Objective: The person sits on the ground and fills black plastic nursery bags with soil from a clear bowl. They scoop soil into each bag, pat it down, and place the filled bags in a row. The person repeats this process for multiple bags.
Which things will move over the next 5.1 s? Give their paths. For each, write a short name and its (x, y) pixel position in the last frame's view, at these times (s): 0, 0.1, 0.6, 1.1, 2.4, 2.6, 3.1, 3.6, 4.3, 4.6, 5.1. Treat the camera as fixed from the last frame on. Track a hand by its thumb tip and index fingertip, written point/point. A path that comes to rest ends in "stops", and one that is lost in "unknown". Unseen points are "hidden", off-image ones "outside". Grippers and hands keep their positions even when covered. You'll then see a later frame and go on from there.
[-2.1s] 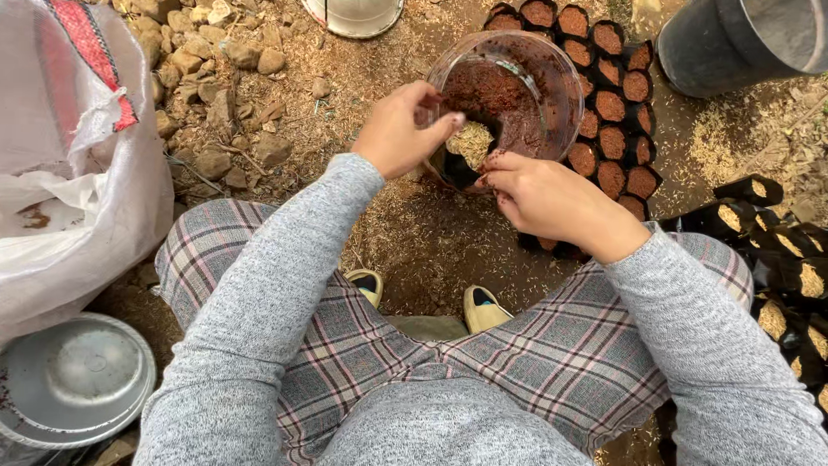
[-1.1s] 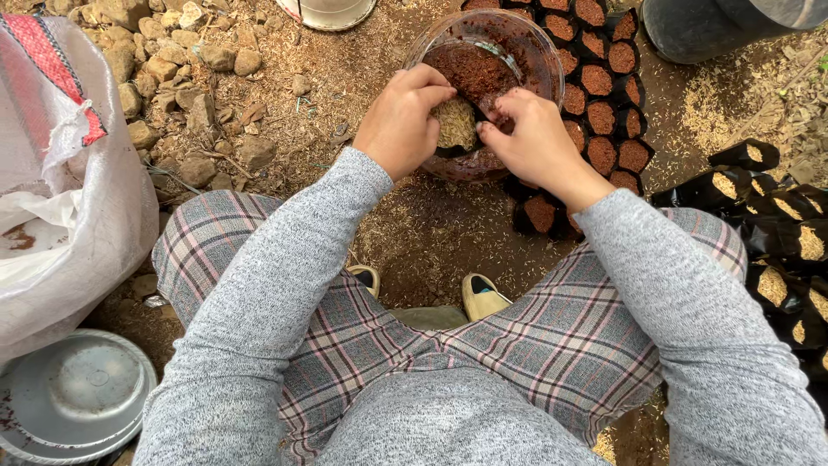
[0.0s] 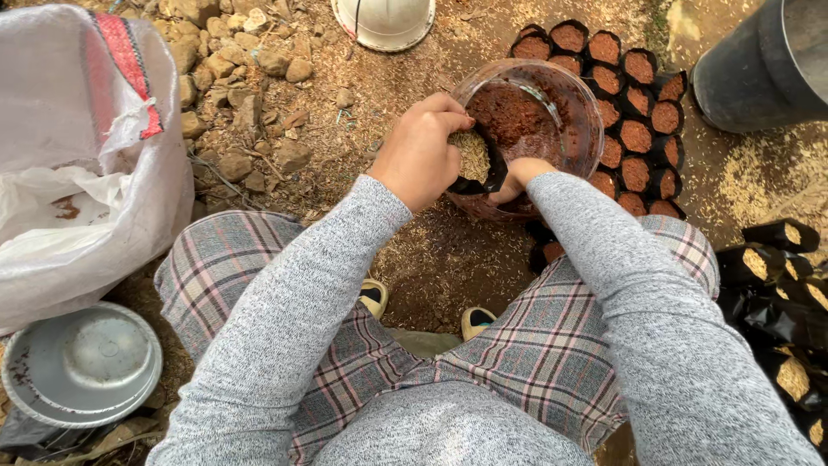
black plastic nursery bag: (475, 159) (486, 161) (483, 159) (484, 161) (477, 167) (479, 168) (479, 166) (492, 167) (491, 157) stops
left hand: (441, 146)/(466, 123) (455, 149)/(475, 127) (454, 151)/(466, 127) (448, 160)/(457, 129) (443, 157)/(460, 135) (441, 156)/(464, 133) (444, 156)/(465, 132) (461, 162)/(483, 134) (464, 150)/(485, 118) stops
right hand: (483, 210)/(513, 193) (494, 211)/(515, 195) (504, 116)/(526, 85) (498, 206)/(528, 181) (487, 195)/(496, 182) (503, 180)/(499, 168) (481, 194)/(489, 176) (485, 191)/(490, 184) (540, 129)/(540, 100) (541, 118)/(542, 89) (502, 124)/(503, 96)

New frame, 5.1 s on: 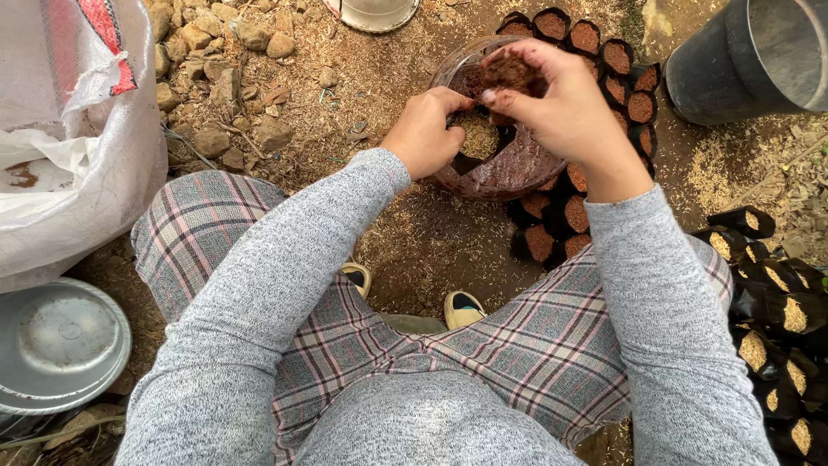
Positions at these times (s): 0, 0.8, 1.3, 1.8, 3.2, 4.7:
left hand: (452, 130)/(465, 103) (452, 133)/(461, 104) (450, 139)/(459, 108) (442, 139)/(455, 104) stops
right hand: (487, 100)/(488, 72) (492, 133)/(483, 112) (487, 130)/(476, 114) (483, 135)/(469, 121) (510, 108)/(509, 85) (480, 144)/(471, 127)

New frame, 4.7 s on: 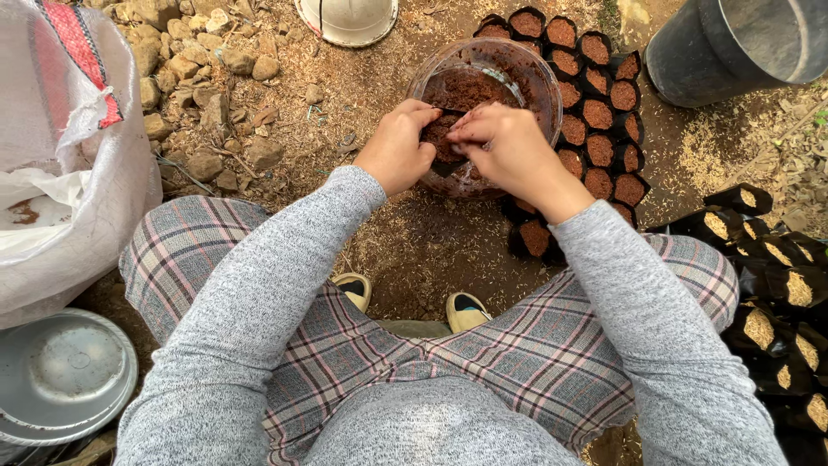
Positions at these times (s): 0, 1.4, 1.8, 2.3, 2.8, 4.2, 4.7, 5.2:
black plastic nursery bag: (445, 140) (457, 139) (455, 144) (455, 141) (452, 150) (458, 164) (451, 159) (456, 154)
left hand: (425, 146)/(435, 111) (446, 132)/(440, 109) (441, 146)/(420, 115) (455, 149)/(439, 111) (448, 153)/(430, 120) (433, 158)/(454, 128) (432, 149)/(452, 121) (427, 150)/(448, 119)
right hand: (464, 146)/(452, 130) (466, 134)/(462, 119) (454, 141)/(456, 119) (454, 172)/(454, 114) (471, 160)/(472, 133) (488, 134)/(480, 124) (463, 158)/(462, 135) (483, 135)/(493, 123)

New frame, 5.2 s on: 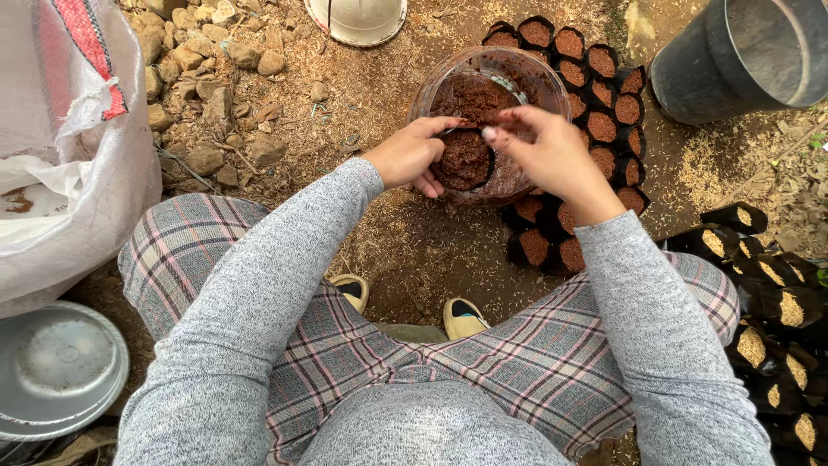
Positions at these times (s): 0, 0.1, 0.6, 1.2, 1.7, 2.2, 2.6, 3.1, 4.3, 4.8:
black plastic nursery bag: (462, 159) (462, 158) (463, 152) (456, 151) (456, 157) (463, 149) (466, 159) (469, 158) (550, 151) (581, 221)
left hand: (433, 154)/(455, 123) (437, 151)/(457, 124) (449, 139)/(451, 124) (448, 158)/(443, 122) (444, 142)/(444, 126) (445, 132)/(446, 125) (455, 148)/(439, 137) (455, 148)/(451, 124) (515, 144)/(502, 105) (550, 163)/(550, 141)
right hand: (490, 141)/(499, 130) (469, 153)/(472, 144) (454, 149)/(459, 137) (465, 162)/(466, 135) (462, 143)/(468, 143) (467, 146)/(469, 136) (458, 171)/(463, 135) (461, 185)/(478, 130) (586, 144)/(577, 130) (606, 234)/(594, 225)

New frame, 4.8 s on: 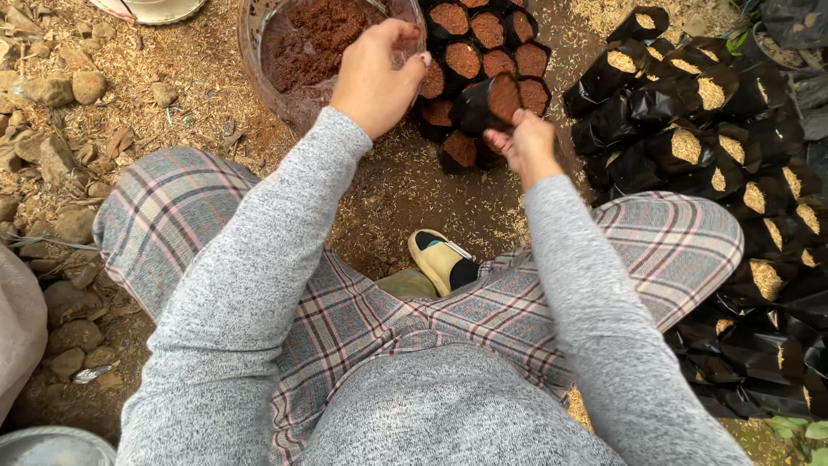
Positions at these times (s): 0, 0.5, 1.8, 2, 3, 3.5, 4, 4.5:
black plastic nursery bag: (492, 104) (529, 146) (540, 140) (541, 135) (531, 146) stops
black plastic nursery bag: (640, 26) (640, 26) (640, 26) (640, 26) (640, 26) (626, 47) (620, 63) outside
left hand: (421, 57)/(411, 33) (406, 79)/(397, 65) (419, 88)/(411, 74) (421, 89)/(412, 73) (459, 98)/(466, 72) (342, 106)/(349, 73) (282, 128)/(282, 95) (261, 91)/(256, 67)
right hand: (519, 105)/(506, 102) (489, 147)/(483, 144) (556, 150)/(558, 153) (552, 143)/(557, 149) (761, 20)/(761, 17) (631, 50)/(628, 46) (602, 59)/(613, 62) outside

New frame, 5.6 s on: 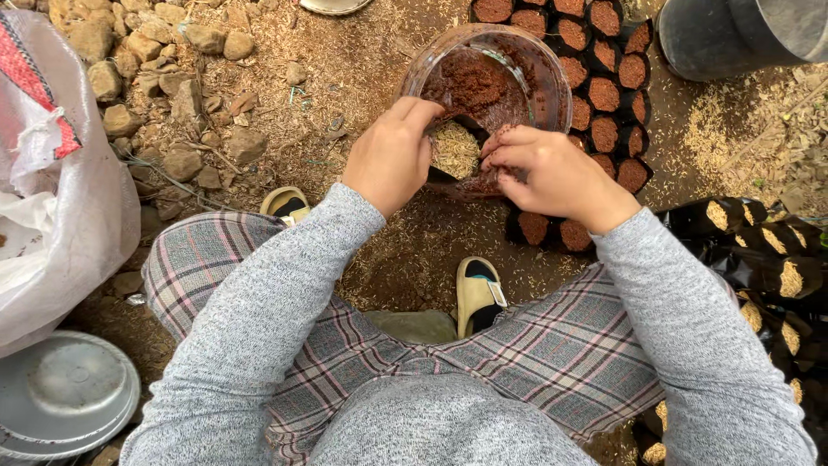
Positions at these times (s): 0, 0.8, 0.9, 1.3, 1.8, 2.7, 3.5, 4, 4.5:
black plastic nursery bag: (455, 150) (459, 162) (460, 163) (460, 164) (456, 162) (454, 165) (451, 159) (438, 140) (454, 160)
left hand: (420, 140)/(431, 116) (426, 157)/(454, 137) (425, 158)/(456, 136) (421, 157)/(453, 133) (414, 155)/(449, 129) (411, 158)/(444, 135) (411, 148)/(443, 130) (396, 131)/(430, 104) (424, 154)/(450, 126)
right hand: (501, 174)/(489, 160) (470, 172)/(459, 160) (479, 184)/(472, 175) (458, 146)/(448, 132) (495, 168)/(499, 159) (465, 185)/(467, 172) (473, 190)/(481, 180) (432, 153)/(442, 152) (499, 132)/(484, 117)

